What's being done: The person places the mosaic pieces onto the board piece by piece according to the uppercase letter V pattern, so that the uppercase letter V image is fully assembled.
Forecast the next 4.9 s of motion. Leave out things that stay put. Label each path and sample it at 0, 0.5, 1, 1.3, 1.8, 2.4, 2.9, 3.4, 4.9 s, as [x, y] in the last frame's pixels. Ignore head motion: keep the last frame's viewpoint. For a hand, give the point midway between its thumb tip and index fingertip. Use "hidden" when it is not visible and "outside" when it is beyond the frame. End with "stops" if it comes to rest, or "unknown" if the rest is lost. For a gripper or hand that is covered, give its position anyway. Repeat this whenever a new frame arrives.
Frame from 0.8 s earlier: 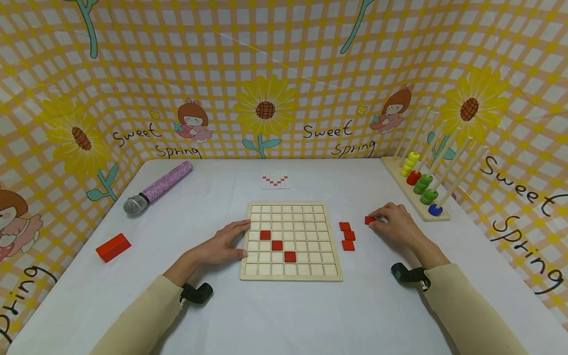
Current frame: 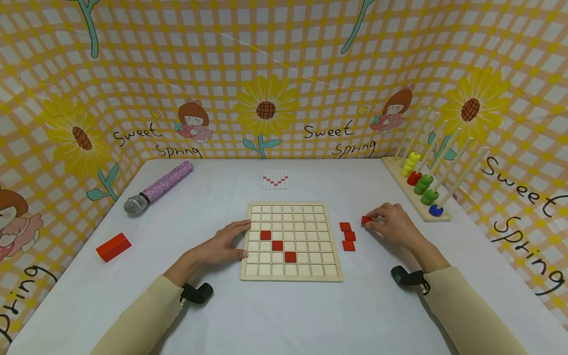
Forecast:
red square mosaic tile: [366, 220] [356, 220] [337, 222] [323, 225] [304, 229] [289, 227] [278, 225] [269, 223] [255, 223]
right hand: [380, 221] [369, 221] [351, 222] [338, 225] [318, 229] [304, 227] [294, 226] [284, 224] [270, 223]

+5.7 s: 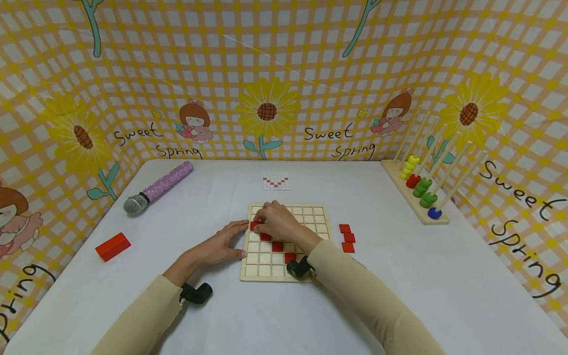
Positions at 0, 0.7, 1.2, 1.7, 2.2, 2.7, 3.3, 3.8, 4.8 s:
right hand: [270, 225] [270, 226] [273, 222] [280, 218] [294, 221] [310, 225] [332, 228] [347, 236] [357, 247]

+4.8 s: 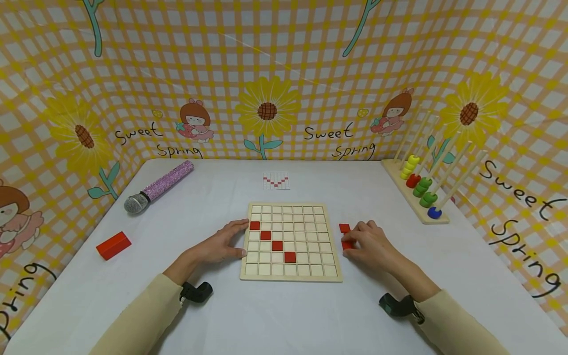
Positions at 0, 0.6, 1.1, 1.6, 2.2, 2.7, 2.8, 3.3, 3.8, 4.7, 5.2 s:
red square mosaic tile: [347, 246] [349, 247] [350, 248] [350, 248] [344, 245] [334, 244] [332, 244] [320, 244] [311, 245] [301, 245] [301, 245]
right hand: [357, 246] [363, 247] [365, 247] [364, 247] [359, 246] [349, 245] [347, 245] [335, 245] [326, 245] [317, 246] [317, 246]

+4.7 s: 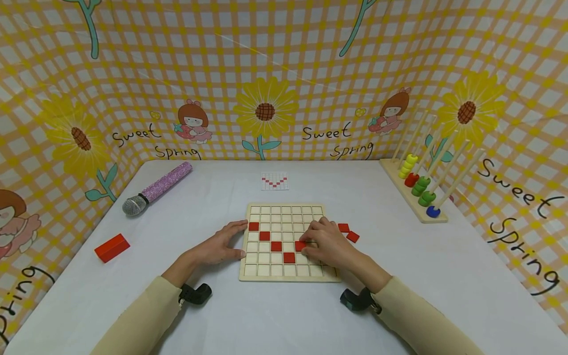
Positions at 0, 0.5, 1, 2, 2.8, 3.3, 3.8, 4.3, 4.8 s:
right hand: [316, 246] [316, 246] [316, 245] [341, 231] [359, 232] [363, 234] [365, 235] [367, 234] [369, 234]

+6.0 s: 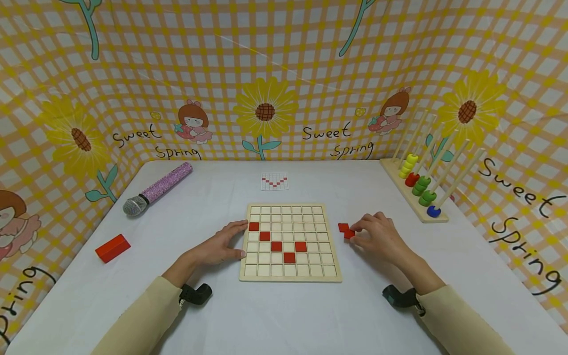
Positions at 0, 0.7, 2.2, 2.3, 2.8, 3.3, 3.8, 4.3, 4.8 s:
red square mosaic tile: [349, 234] [333, 235] [312, 234] stops
right hand: [365, 235] [348, 234] [328, 235] [327, 235] [327, 235] [326, 236] [329, 234] [337, 230] [346, 228]

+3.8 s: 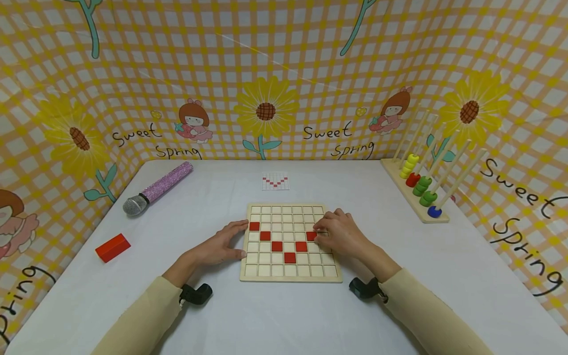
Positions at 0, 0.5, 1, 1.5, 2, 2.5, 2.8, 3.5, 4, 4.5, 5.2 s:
red square mosaic tile: [344, 228] [344, 228] [344, 228] [344, 227] [344, 227] [344, 227] [344, 228] [342, 229] [339, 227] [333, 227] [325, 226]
right hand: [329, 234] [338, 230] [347, 228] [352, 228] [357, 228] [358, 228] [359, 228] [358, 229] [353, 228] [347, 227] [340, 226]

